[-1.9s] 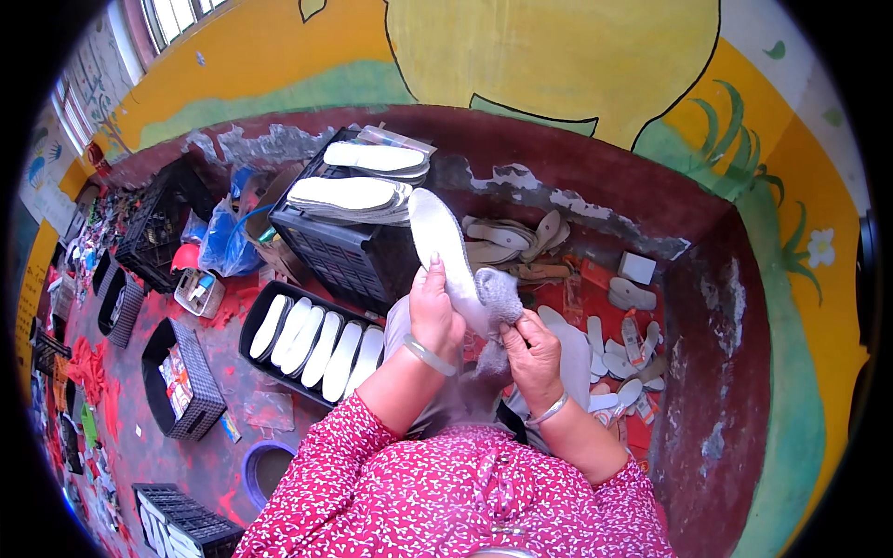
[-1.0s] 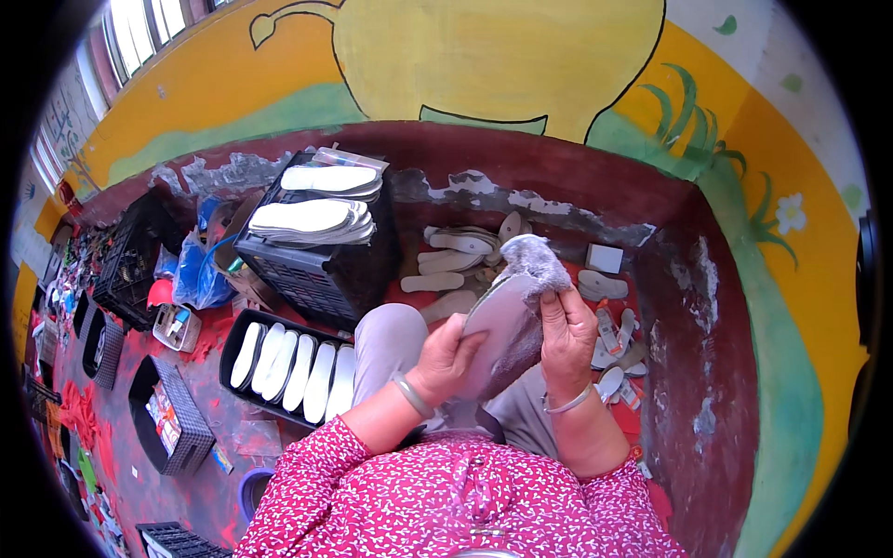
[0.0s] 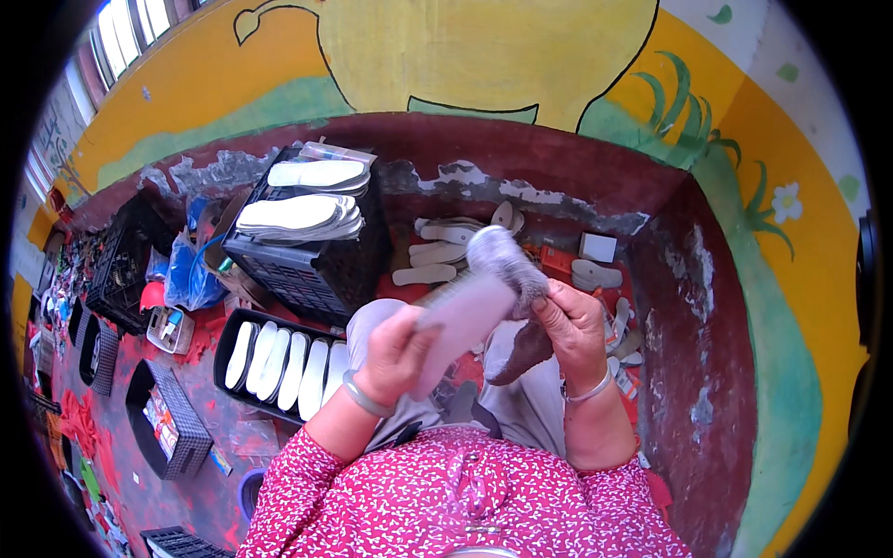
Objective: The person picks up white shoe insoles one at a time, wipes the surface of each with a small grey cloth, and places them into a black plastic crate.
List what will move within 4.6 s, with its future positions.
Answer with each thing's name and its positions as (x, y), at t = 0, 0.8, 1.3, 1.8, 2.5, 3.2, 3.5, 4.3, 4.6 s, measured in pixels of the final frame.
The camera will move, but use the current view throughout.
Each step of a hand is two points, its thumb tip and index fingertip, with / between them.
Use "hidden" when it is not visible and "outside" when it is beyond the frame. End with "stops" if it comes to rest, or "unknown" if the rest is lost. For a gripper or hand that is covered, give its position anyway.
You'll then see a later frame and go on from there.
small bunch of white insoles: (460, 324) (439, 307) (417, 281) (396, 254) (420, 249) (417, 263) (455, 275) (460, 286) (467, 297)
small grey cloth: (513, 279) (470, 239) (437, 280) (426, 310) (454, 333) (468, 306) (441, 355) (447, 315) (435, 338)
left hand: (432, 323)/(432, 317) (423, 305)/(437, 290) (407, 271)/(420, 266) (382, 244)/(397, 242) (411, 240)/(425, 247) (401, 248)/(422, 243) (441, 268)/(462, 274) (447, 285)/(463, 285) (457, 287)/(476, 289)
right hand: (531, 304)/(522, 287) (479, 264)/(479, 240) (445, 317)/(439, 297) (445, 356)/(431, 329) (455, 372)/(443, 341) (509, 336)/(514, 307) (454, 369)/(455, 349) (463, 343)/(471, 332) (461, 350)/(469, 340)

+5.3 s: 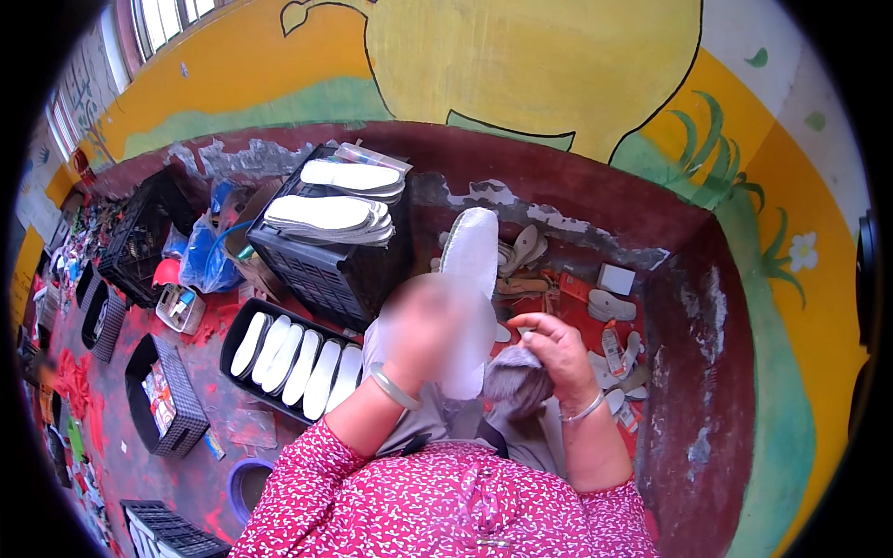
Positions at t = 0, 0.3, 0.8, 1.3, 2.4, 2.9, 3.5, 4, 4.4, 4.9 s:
small bunch of white insoles: (467, 300) (511, 310) (516, 338) (510, 338) (509, 336) (509, 339) (513, 335) (503, 345) (484, 360) (482, 364)
small grey cloth: (515, 379) (500, 393) (514, 385) (511, 380) (505, 375) (504, 378) (512, 371) (514, 394) (513, 397) (521, 384)
left hand: (466, 306)/(462, 288) (494, 340)/(510, 312) unknown
right hand: (526, 338)/(517, 317) (502, 343)/(491, 313) (547, 330)/(519, 329) (537, 333)/(507, 339) (529, 334)/(504, 337) (522, 337)/(501, 339) (524, 338)/(506, 338) (527, 351)/(506, 349) (520, 355)/(505, 345) (530, 338)/(533, 326)

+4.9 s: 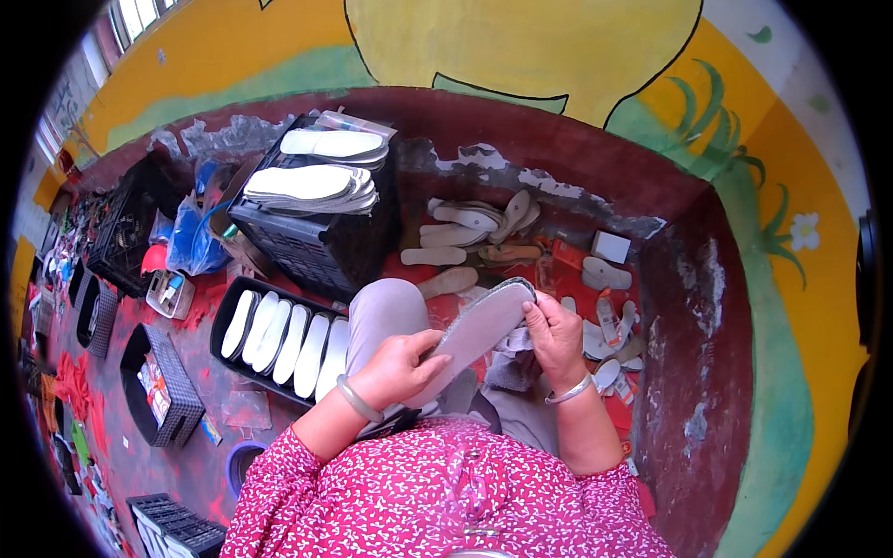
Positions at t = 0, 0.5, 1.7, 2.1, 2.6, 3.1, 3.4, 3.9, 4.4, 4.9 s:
small bunch of white insoles: (472, 336) (457, 346) (447, 334) (440, 316) (408, 279) (409, 289) (429, 292) (471, 339) (459, 326) (445, 282)
small grey cloth: (513, 357) (508, 353) (478, 274) (473, 289) (421, 355) (501, 310) (449, 335) (522, 280) (510, 328) (515, 358)
left hand: (447, 361)/(447, 345) (462, 343)/(470, 323) (452, 314)/(464, 301) (440, 293)/(445, 280) (405, 263)/(413, 251) (402, 267)/(413, 260) (424, 276)/(440, 264) (477, 335)/(495, 318) (435, 343)/(434, 329) (390, 285)/(398, 261)
right hand: (523, 308)/(525, 295) (516, 300)/(503, 299) (482, 290)/(489, 273) (470, 320)/(472, 294) (428, 389)/(411, 373) (544, 298)/(514, 277) (464, 367)/(457, 342) (533, 281)/(537, 268) (516, 316)/(513, 289) (513, 319)/(509, 306)

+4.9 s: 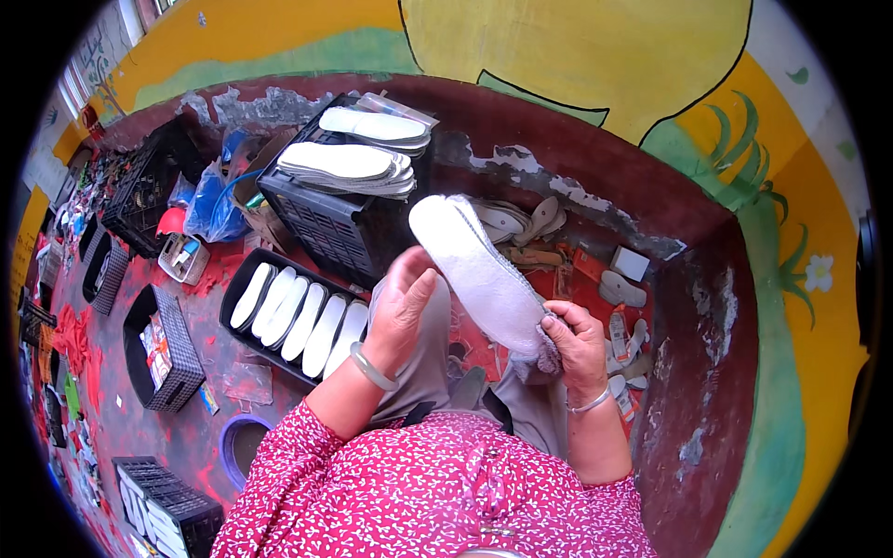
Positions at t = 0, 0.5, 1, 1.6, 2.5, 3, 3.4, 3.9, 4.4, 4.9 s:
small bunch of white insoles: (480, 276) (439, 279) (472, 308) (479, 331) (487, 344) (468, 322) (478, 328) (480, 335) (479, 337) (470, 325)
small grey cloth: (539, 360) (494, 371) (472, 325) (568, 283) (503, 292) (531, 332) (532, 343) (526, 348) (529, 349) (517, 357)
left hand: (428, 272)/(436, 249) (407, 255)/(430, 243) (472, 289)/(489, 271) (480, 323)/(494, 290) (488, 341)/(502, 318) (464, 312)/(472, 277) (469, 330)/(483, 298) (479, 339)/(490, 302) (472, 338)/(486, 311) (471, 312)/(478, 287)
right hand: (542, 320)/(539, 308) (492, 342)/(489, 328) (470, 346)/(474, 335) (596, 247)/(592, 236) (526, 303)/(527, 288) (543, 304)/(541, 286) (526, 306)/(524, 292) (525, 302)/(526, 297) (527, 294)/(526, 279) (506, 310)/(502, 288)

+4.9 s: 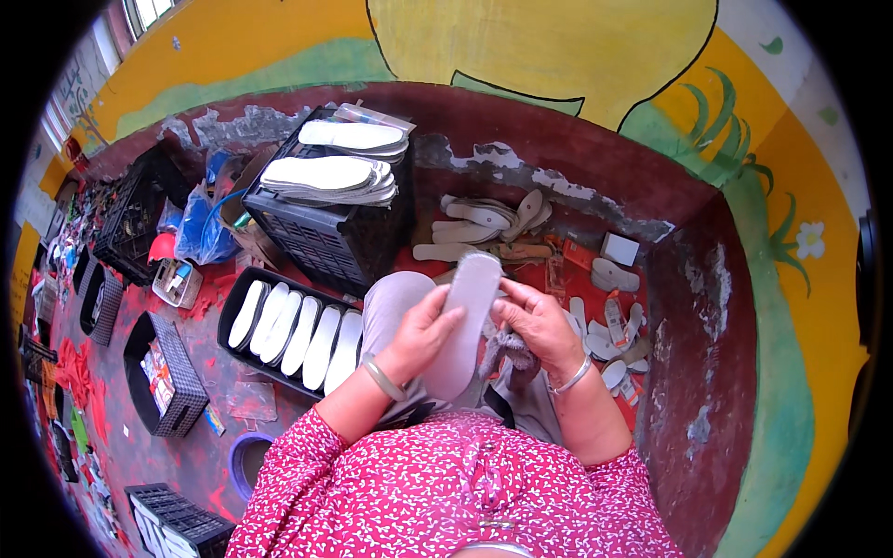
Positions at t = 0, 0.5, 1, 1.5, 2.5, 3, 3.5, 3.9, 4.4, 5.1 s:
small bunch of white insoles: (462, 324) (424, 287) (412, 276) (408, 277) (410, 285) (426, 307) (439, 315) (418, 296) (402, 297) (360, 301)
small grey cloth: (511, 352) (494, 388) (475, 378) (476, 383) (478, 390) (495, 396) (490, 393) (488, 391) (465, 392) (449, 357)
left hand: (461, 311)/(466, 286) (408, 260)/(415, 251) (389, 254)/(389, 241) (414, 272)/(412, 234) (424, 288)/(414, 244) (399, 274)/(393, 227) (408, 285)/(410, 249) (395, 278)/(389, 237) (406, 326)/(395, 295) (329, 336)/(326, 328)
right hand: (496, 306)/(491, 284) (467, 348)/(452, 325) (468, 337)/(453, 331) (473, 331)/(455, 328) (475, 339)/(458, 334) (495, 352)/(475, 345) (490, 352)/(474, 346) (485, 351)/(469, 342) (458, 345)/(448, 339) (431, 322)/(420, 314)

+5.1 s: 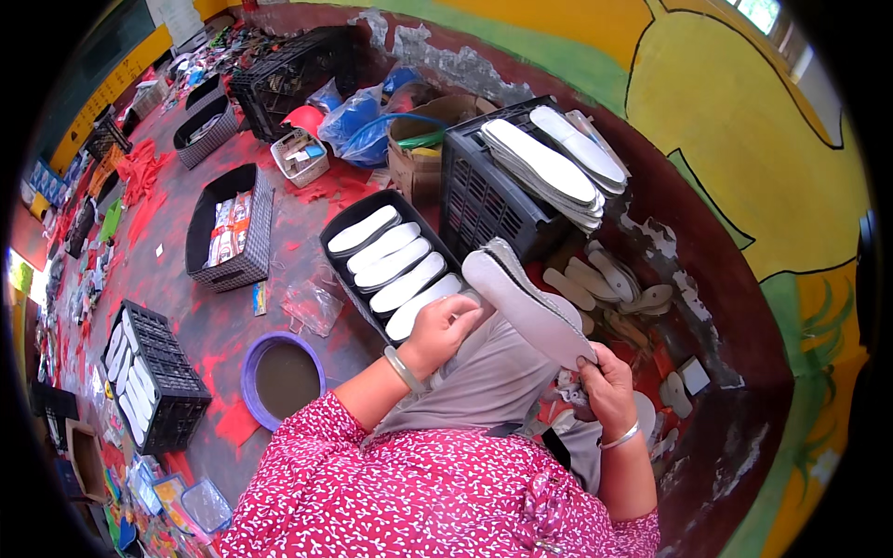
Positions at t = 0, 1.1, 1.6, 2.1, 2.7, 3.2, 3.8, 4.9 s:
small bunch of white insoles: (527, 304) (372, 234) (383, 244) (386, 245) (383, 248) (382, 251) (382, 250) hidden
small grey cloth: (575, 399) (532, 379) hidden hidden hidden hidden hidden (596, 405)
left hand: (478, 316)/(479, 307) (357, 244)/(357, 234) (370, 247)/(373, 240) (382, 257)/(385, 254) (367, 264)/(364, 255) (355, 267)/(352, 258) (382, 272)/(382, 258) (520, 161)/(548, 148)
right hand: (580, 362)/(574, 349) (534, 352)/(529, 329) (531, 350)/(522, 335) (532, 351)/(522, 337) (533, 351)/(524, 338) (533, 350)/(525, 339) (529, 351)/(523, 338) (613, 370)/(602, 366)

